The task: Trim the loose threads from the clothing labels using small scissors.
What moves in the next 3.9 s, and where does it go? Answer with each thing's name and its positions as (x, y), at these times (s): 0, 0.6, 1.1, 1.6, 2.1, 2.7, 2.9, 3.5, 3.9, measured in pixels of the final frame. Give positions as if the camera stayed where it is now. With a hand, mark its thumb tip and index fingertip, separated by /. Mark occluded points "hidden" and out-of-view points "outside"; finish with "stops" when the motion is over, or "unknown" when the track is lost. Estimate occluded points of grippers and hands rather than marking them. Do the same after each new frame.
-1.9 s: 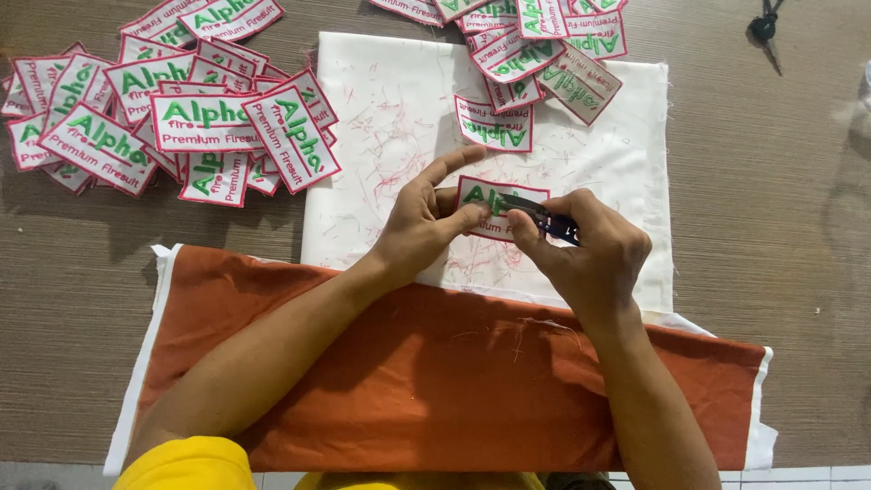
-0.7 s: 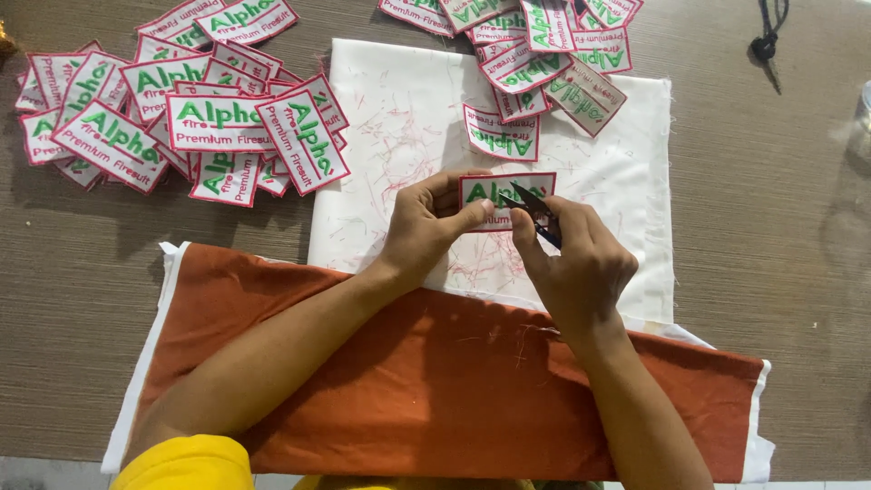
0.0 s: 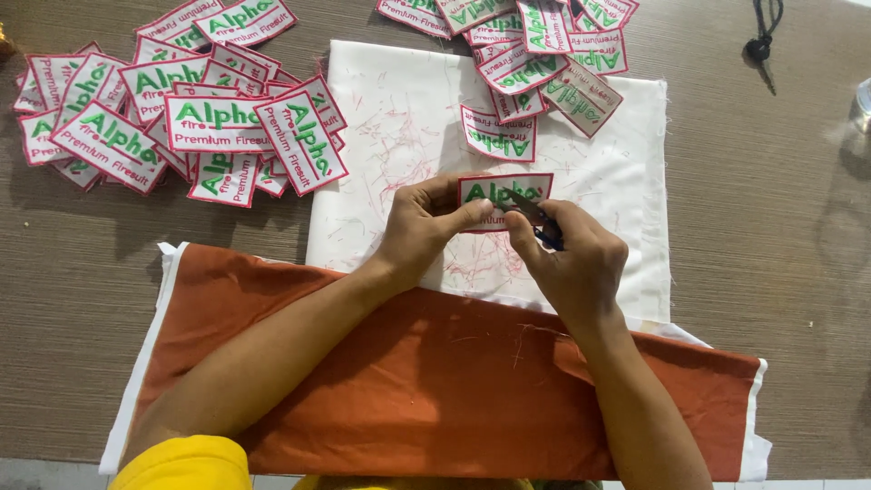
white Alpha label with red border: (504, 203) (501, 197) (503, 194) (507, 194) (516, 199) (518, 228) (524, 218) (517, 201) (519, 200)
small black thread snips: (535, 216) (544, 215) (528, 214) (559, 217) (529, 220) (562, 233) (642, 206) (537, 219) (544, 220)
left hand: (499, 207)/(494, 175) (486, 200)/(487, 175) (479, 196)/(490, 173) (482, 197)/(496, 176) (495, 202)/(502, 168) (508, 227)/(520, 197) (492, 215)/(499, 191) stops
right hand: (511, 214)/(539, 217) (518, 211)/(541, 215) (506, 212)/(535, 210) (543, 206)/(550, 214) (508, 218)/(532, 214) (526, 213)/(527, 213) (617, 199)/(585, 212) (507, 217)/(537, 206) (513, 211)/(536, 220)

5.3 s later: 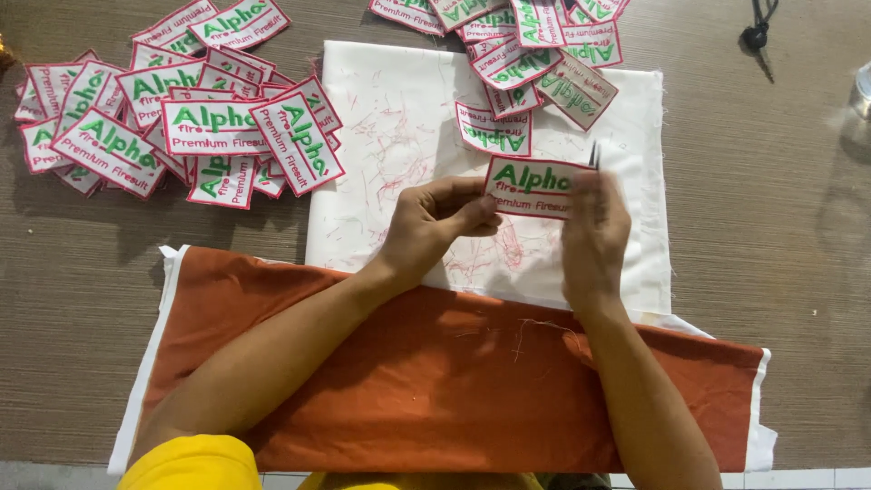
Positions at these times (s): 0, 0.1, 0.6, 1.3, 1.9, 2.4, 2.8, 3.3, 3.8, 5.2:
white Alpha label with red border: (535, 189) (526, 190) (517, 211) (498, 233) (506, 208) (514, 195) (516, 200) (516, 205) (527, 198) (497, 245)
small black thread snips: (595, 166) (614, 174) (536, 212) (551, 229) (567, 204) (535, 207) (536, 212) (545, 224) (575, 210) (568, 215)
left hand: (496, 205)/(497, 183) (486, 199)/(490, 181) (484, 202)/(494, 187) (491, 208)/(498, 181) (475, 190)/(497, 189) (492, 207)/(490, 172) (492, 211)/(488, 159) (492, 216)/(480, 158) (498, 209)/(491, 158) (503, 221)/(508, 208)
right hand: (587, 170)/(562, 189) (623, 195)/(616, 180) (503, 212)/(538, 195) (521, 209)/(518, 219) (537, 199)/(526, 208) (521, 208)/(547, 202) (512, 212)/(541, 206) (518, 217)/(542, 216) (521, 193)/(529, 210) (524, 206)/(524, 210)

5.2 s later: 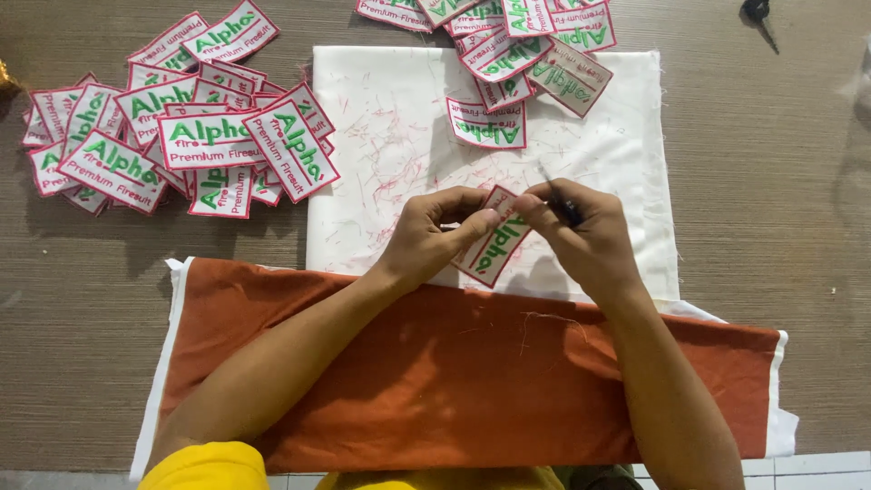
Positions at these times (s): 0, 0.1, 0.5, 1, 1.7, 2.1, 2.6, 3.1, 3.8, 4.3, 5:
white Alpha label with red border: (491, 237) (489, 242) (492, 237) (482, 221) (490, 240) (481, 236) stops
small black thread snips: (561, 203) (557, 203) (591, 181) (550, 211) (560, 208) (549, 204) (538, 196) (542, 198) (538, 203) (527, 208) (564, 208)
left hand: (495, 212)/(501, 198) (497, 210)/(502, 199) (488, 219)/(496, 205) (485, 221)/(488, 218) (491, 209)/(498, 201) (479, 195)/(489, 193) (479, 194)/(487, 176) (480, 200)/(484, 166) (485, 199)/(490, 178) (481, 196)/(489, 181) (480, 206)/(480, 156)
right hand: (516, 195)/(516, 200) (514, 198)/(515, 202) (555, 179)/(547, 185) (520, 204)/(541, 212) (529, 197)/(525, 212) (519, 208)/(543, 191) (516, 202)/(540, 172) (514, 202)/(541, 180) (509, 206)/(541, 181) (510, 211)/(537, 196) (525, 211)/(557, 192)

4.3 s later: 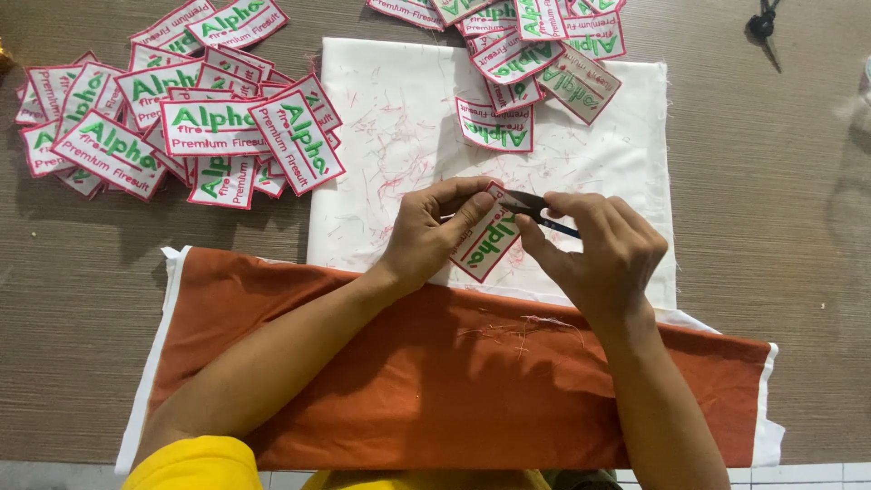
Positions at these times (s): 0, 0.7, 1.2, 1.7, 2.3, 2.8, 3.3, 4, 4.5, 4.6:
small black thread snips: (538, 210) (574, 211) (544, 231) (538, 226) (566, 206) (563, 221) (520, 228) (538, 219) (560, 214) (605, 179)
left hand: (490, 196)/(498, 182) (490, 205)/(491, 156) (490, 201)/(495, 169) (492, 207)/(498, 184) (495, 207)/(496, 176) (495, 213)/(490, 166) (486, 223)/(487, 169) (509, 225)/(512, 197) (507, 220)/(511, 210) (500, 215)/(503, 206)
right hand: (520, 212)/(549, 198) (536, 213)/(567, 195) (524, 233)/(546, 217) (520, 225)/(541, 214) (503, 234)/(545, 185) (525, 203)/(534, 195) (527, 221)/(515, 209) (489, 223)/(515, 185) (516, 196)/(519, 192) (578, 168)/(565, 170)

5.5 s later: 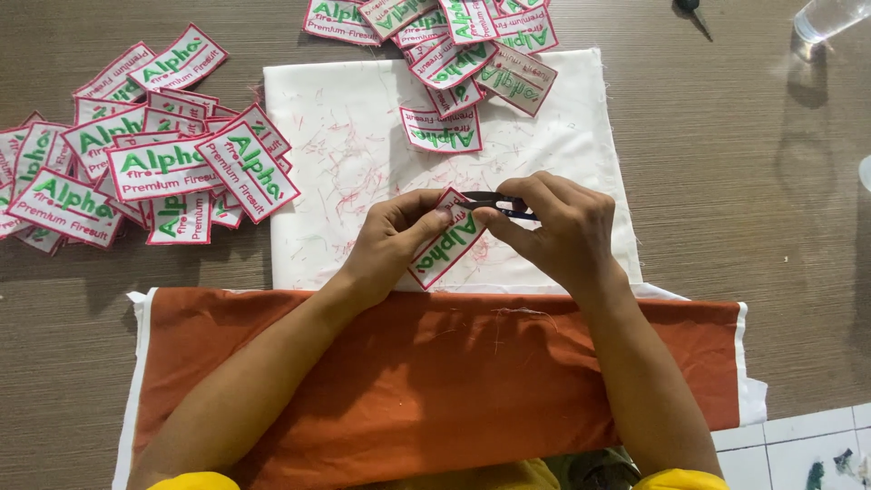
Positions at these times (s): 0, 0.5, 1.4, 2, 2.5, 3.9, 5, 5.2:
white Alpha label with red border: (441, 240) (437, 236) (444, 236) (439, 241) (457, 261) (464, 250) (455, 238) (455, 235)
small black thread snips: (501, 204) (497, 200) (502, 202) (500, 208) (503, 199) (482, 221) (506, 199) (521, 198)
left hand: (451, 208)/(462, 196) (442, 209)/(453, 200) (451, 207)/(461, 199) (450, 207)/(464, 208) (469, 232)/(473, 220) (462, 229)/(470, 210) (453, 211)/(457, 187) (452, 207)/(456, 186)
right hand: (483, 206)/(501, 192) (485, 201)/(503, 198) (485, 203)/(501, 189) (479, 212)/(498, 196) (454, 229)/(483, 188) (468, 218)/(474, 203) (477, 193)/(501, 194) (489, 184)/(508, 192)

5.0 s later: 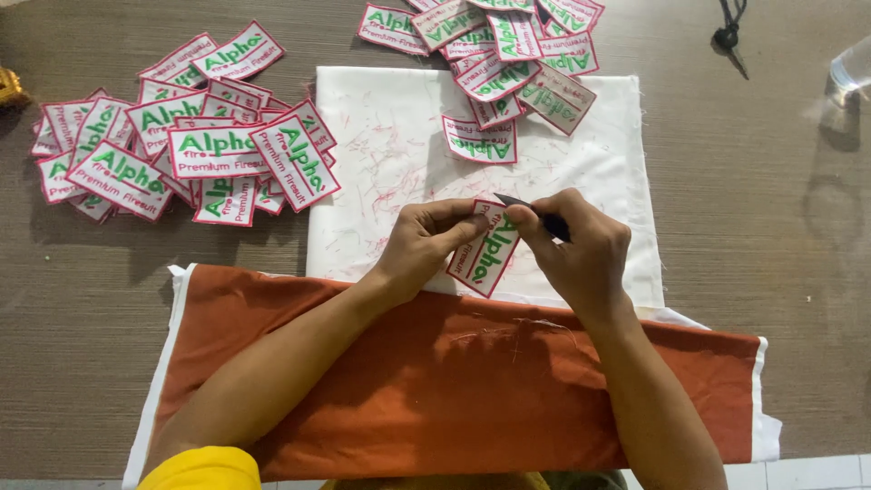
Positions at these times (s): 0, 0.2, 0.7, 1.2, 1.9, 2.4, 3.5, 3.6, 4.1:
white Alpha label with red border: (485, 249) (485, 246) (484, 225) (468, 195) (502, 175) (517, 198) (498, 222) (491, 216) (486, 210)
small black thread snips: (540, 216) (554, 217) (600, 184) (539, 213) (560, 200) (575, 192) (567, 202) (566, 217) (521, 212)
left hand: (486, 223)/(491, 201) (486, 219)/(491, 199) (471, 199)/(471, 188) (452, 181)/(452, 169) (484, 206)/(482, 220) (496, 226)/(499, 233) (486, 226)/(492, 217) (482, 219)/(487, 204) (477, 211)/(483, 191)
right hand: (513, 207)/(536, 211) (525, 200)/(542, 210) (579, 167)/(550, 168) (503, 210)/(506, 211) (526, 195)/(525, 221) (518, 196)/(536, 167) (545, 180)/(538, 184) (539, 197)/(558, 195) (506, 212)/(530, 201)

